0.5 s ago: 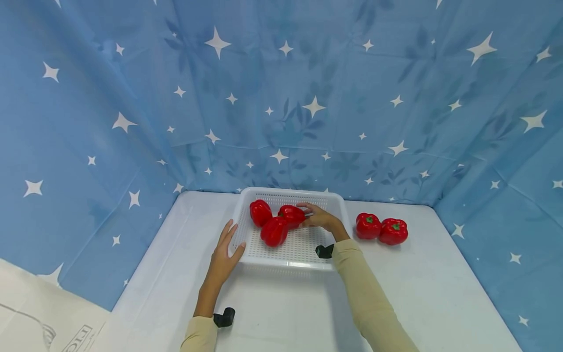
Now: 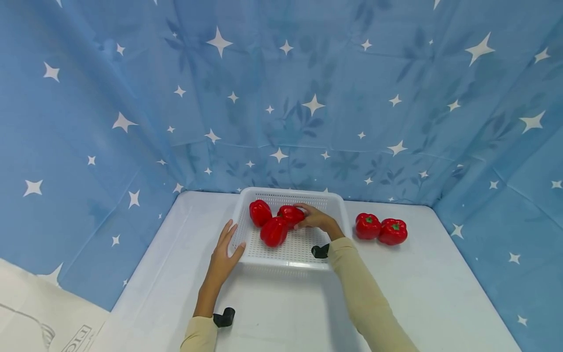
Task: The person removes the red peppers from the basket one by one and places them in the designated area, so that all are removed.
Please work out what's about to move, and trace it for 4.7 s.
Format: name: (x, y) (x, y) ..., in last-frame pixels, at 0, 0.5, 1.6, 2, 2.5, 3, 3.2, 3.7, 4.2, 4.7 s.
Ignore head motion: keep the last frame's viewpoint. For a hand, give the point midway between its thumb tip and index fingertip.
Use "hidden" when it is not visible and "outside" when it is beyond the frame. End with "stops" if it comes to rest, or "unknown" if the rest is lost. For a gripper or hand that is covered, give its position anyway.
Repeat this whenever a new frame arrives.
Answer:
red bell pepper: (291, 215) (290, 216) (293, 219) (296, 219) (297, 219) (298, 219) (299, 220) (301, 217) (307, 212) (310, 208)
right hand: (297, 217) (296, 218) (299, 220) (301, 218) (302, 217) (302, 217) (304, 216) (306, 215) (314, 210) (317, 206)

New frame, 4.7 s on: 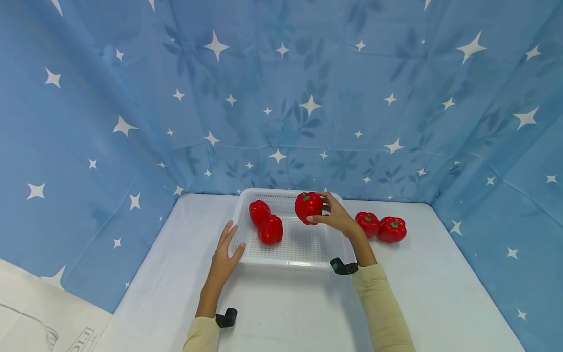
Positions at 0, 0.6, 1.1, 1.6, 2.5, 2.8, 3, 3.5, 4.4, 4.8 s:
red bell pepper: (309, 207) (326, 198) (349, 202) (368, 215) (374, 240) stops
right hand: (316, 206) (335, 200) (357, 205) (374, 218) (381, 243) stops

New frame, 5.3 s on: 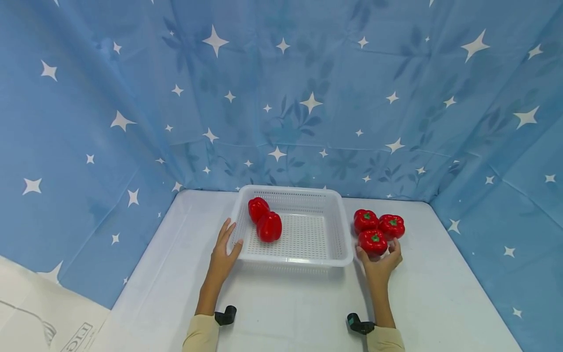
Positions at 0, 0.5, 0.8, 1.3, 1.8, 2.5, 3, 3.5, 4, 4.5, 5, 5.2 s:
right hand: (381, 244) (387, 240) (388, 232) (372, 215) (347, 199) (311, 198) (292, 203) (283, 213) (278, 221) stops

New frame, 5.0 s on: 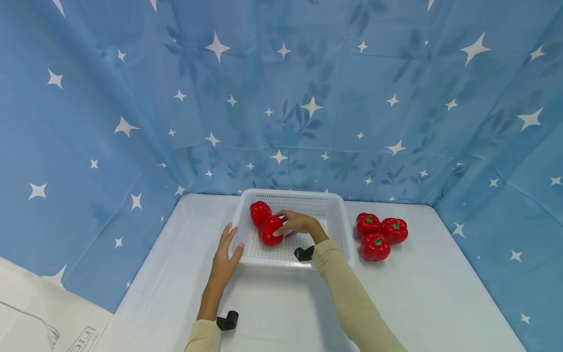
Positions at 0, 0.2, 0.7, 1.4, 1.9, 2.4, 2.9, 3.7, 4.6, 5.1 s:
red bell pepper: (272, 231) (272, 231) (270, 231) (270, 232) (273, 231) (276, 228) (278, 222) (286, 217) (297, 203) (301, 205)
right hand: (277, 228) (277, 228) (277, 229) (278, 229) (280, 227) (282, 224) (283, 217) (293, 213) (305, 199) (310, 200)

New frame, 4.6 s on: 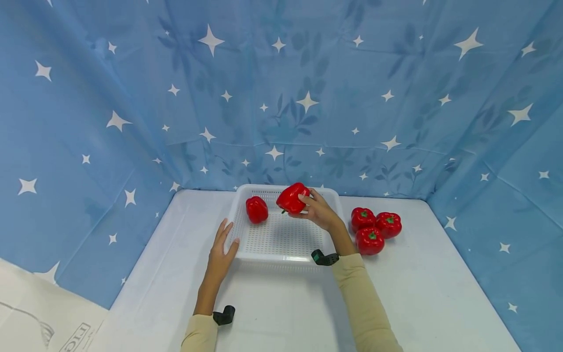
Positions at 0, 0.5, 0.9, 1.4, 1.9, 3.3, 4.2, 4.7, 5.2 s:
red bell pepper: (293, 198) (297, 200) (302, 201) (310, 205) (326, 207) (368, 220) (404, 242) (405, 248) (402, 250)
right hand: (301, 194) (306, 195) (311, 197) (321, 202) (333, 204) (377, 219) (415, 243) (416, 251) (413, 251)

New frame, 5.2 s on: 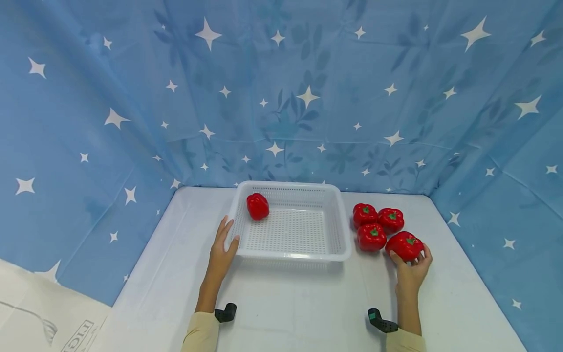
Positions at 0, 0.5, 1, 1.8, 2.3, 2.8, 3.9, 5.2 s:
right hand: (416, 248) (411, 246) (410, 247) (410, 249) (411, 249) (412, 249) (408, 211) (322, 191)

